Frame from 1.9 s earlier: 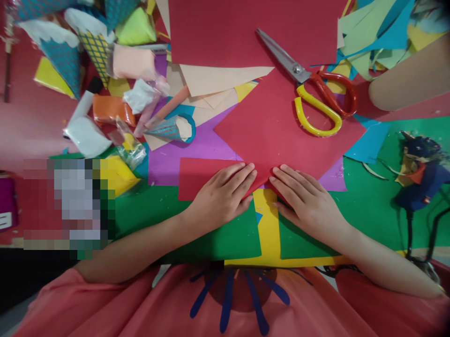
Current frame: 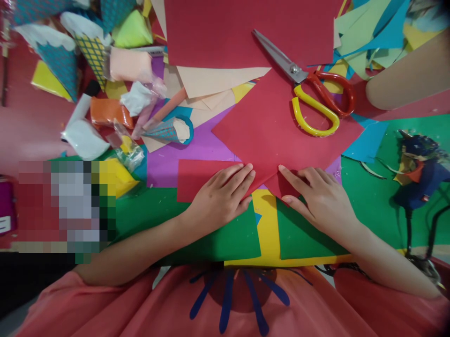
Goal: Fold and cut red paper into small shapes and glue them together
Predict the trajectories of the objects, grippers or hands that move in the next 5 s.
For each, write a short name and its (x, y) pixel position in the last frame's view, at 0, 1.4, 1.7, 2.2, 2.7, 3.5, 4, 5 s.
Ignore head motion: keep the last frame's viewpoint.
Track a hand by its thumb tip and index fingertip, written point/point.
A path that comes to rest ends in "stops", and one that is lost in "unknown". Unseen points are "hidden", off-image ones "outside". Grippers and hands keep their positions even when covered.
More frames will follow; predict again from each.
right hand: (280, 196)/(280, 167) (279, 191)/(283, 166) (280, 192)/(283, 166) (279, 192)/(283, 166) (277, 194)/(278, 171) (265, 205)/(263, 185) (249, 231)/(248, 200) (287, 183)/(281, 167)

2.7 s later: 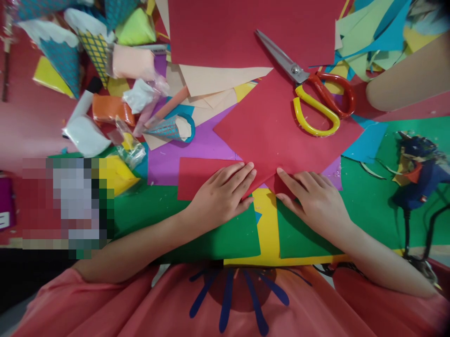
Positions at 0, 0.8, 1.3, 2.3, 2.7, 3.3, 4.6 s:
small red paper piece: (209, 173) (204, 172) (205, 170) (206, 170) (205, 170) (213, 172) (256, 213)
left hand: (253, 197)/(255, 172) (244, 190)/(256, 172) (244, 188)/(255, 172) (249, 192)/(258, 174) (246, 192)/(263, 181) (244, 198)/(266, 182) (269, 178)/(253, 186)
right hand: (277, 193)/(279, 171) (265, 204)/(264, 184) (249, 230)/(248, 199) (287, 183)/(282, 167) (292, 178)/(286, 162) (287, 170)/(282, 164) (281, 145)/(274, 159)

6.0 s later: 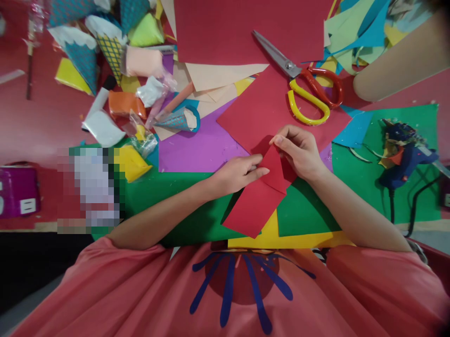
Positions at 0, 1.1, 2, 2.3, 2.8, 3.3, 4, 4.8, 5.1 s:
small red paper piece: (259, 196) (257, 167) (257, 166) (255, 163) (256, 156) (260, 167) (261, 170) (261, 172) (262, 173)
right hand: (274, 135)/(276, 146) (267, 148)/(267, 132) (269, 147)/(262, 146) (275, 141)/(265, 139) (275, 141)/(270, 138) (269, 154)/(265, 134) (272, 152)/(268, 139) (268, 149)/(266, 145) (265, 149)/(264, 150)

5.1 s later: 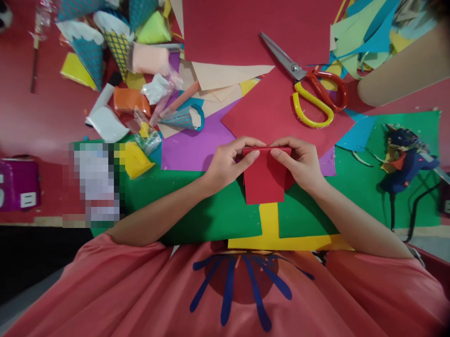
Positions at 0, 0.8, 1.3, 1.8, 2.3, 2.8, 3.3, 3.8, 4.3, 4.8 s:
small red paper piece: (265, 174) (263, 175) (260, 172) (259, 180) (261, 178) (263, 179) (262, 169) (265, 170) (265, 170) (267, 143)
left hand: (261, 152)/(263, 148) (259, 149)/(262, 149) (257, 145)/(259, 147) (260, 154)/(261, 156) (259, 150)/(256, 155) (260, 148)/(253, 157) (256, 136)/(243, 148) (261, 148)/(259, 143) (263, 146)/(260, 142) (257, 144)/(248, 120)
right hand: (269, 150)/(267, 151) (270, 149)/(269, 152) (273, 145)/(273, 153) (266, 154)/(266, 159) (268, 152)/(269, 158) (269, 151)/(270, 158) (275, 143)/(276, 151) (279, 141)/(279, 152) (283, 137)/(282, 153) (295, 130)/(291, 145)

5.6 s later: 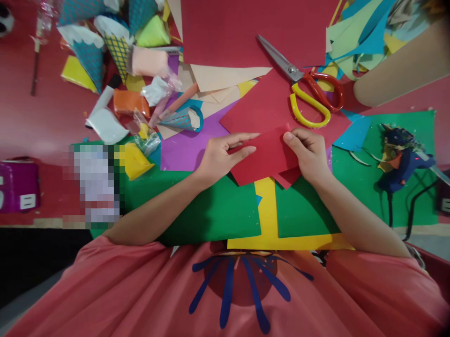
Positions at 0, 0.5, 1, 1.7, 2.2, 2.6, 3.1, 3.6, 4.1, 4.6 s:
small red paper piece: (265, 156) (265, 158) (267, 160) (266, 165) (268, 175) (262, 187) (263, 183) (250, 168) stops
left hand: (256, 147)/(258, 135) (253, 143)/(256, 141) (254, 148)/(249, 156) (251, 150)/(244, 159) (254, 167)/(243, 172) (261, 161)/(254, 166) (254, 158)/(248, 164) (234, 139)/(230, 149) (235, 143)/(231, 153) (235, 143)/(231, 153)
right hand: (284, 132)/(293, 152) (288, 133)/(296, 153) (285, 134)/(288, 140) (283, 134)/(285, 147) (279, 140)/(283, 150) (264, 158)/(271, 166) (267, 156)/(271, 164) (292, 128)/(292, 140) (302, 113)/(278, 134) (307, 110)/(283, 136)

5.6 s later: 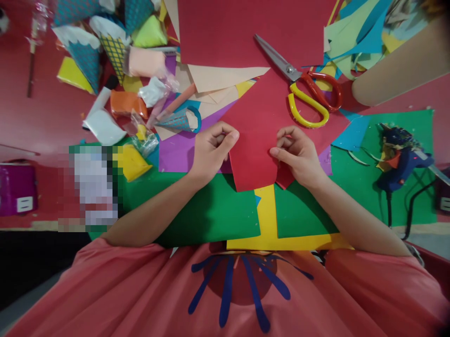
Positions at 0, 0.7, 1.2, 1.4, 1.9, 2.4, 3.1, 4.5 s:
small red paper piece: (254, 160) (260, 168) (255, 159) (257, 160) (270, 142) (257, 154) (249, 132) (249, 131)
scissors with red and yellow handles: (299, 81) (299, 81) (299, 81) (299, 81) (299, 81) (299, 81) (301, 82) (361, 183)
left hand: (239, 130)/(234, 141) (243, 136)/(248, 132) (251, 147)/(250, 121) (255, 152)/(259, 136) (246, 144)/(247, 116) (247, 143)/(252, 129) (244, 158)/(247, 137) (241, 163)/(244, 139)
right hand: (269, 149)/(276, 138) (268, 155)/(265, 122) (267, 150)/(272, 157) (266, 151)/(274, 157) (295, 130)/(295, 132) (282, 151)/(268, 153) (301, 115)/(295, 93) (344, 196)/(343, 167)

